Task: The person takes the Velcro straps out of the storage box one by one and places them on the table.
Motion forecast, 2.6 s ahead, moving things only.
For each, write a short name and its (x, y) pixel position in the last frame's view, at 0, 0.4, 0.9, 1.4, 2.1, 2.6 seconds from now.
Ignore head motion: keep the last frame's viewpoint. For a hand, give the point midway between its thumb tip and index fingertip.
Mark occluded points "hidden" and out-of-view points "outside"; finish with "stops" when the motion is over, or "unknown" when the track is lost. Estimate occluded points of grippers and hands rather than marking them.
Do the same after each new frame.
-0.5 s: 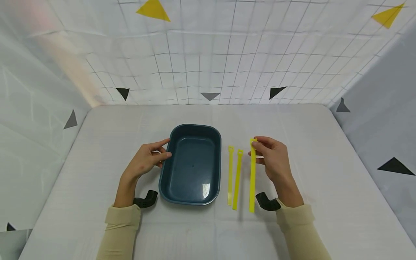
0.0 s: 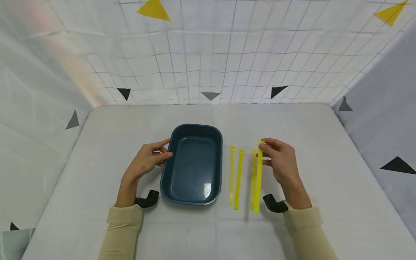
right hand: (264, 142) (266, 144) (270, 147) stops

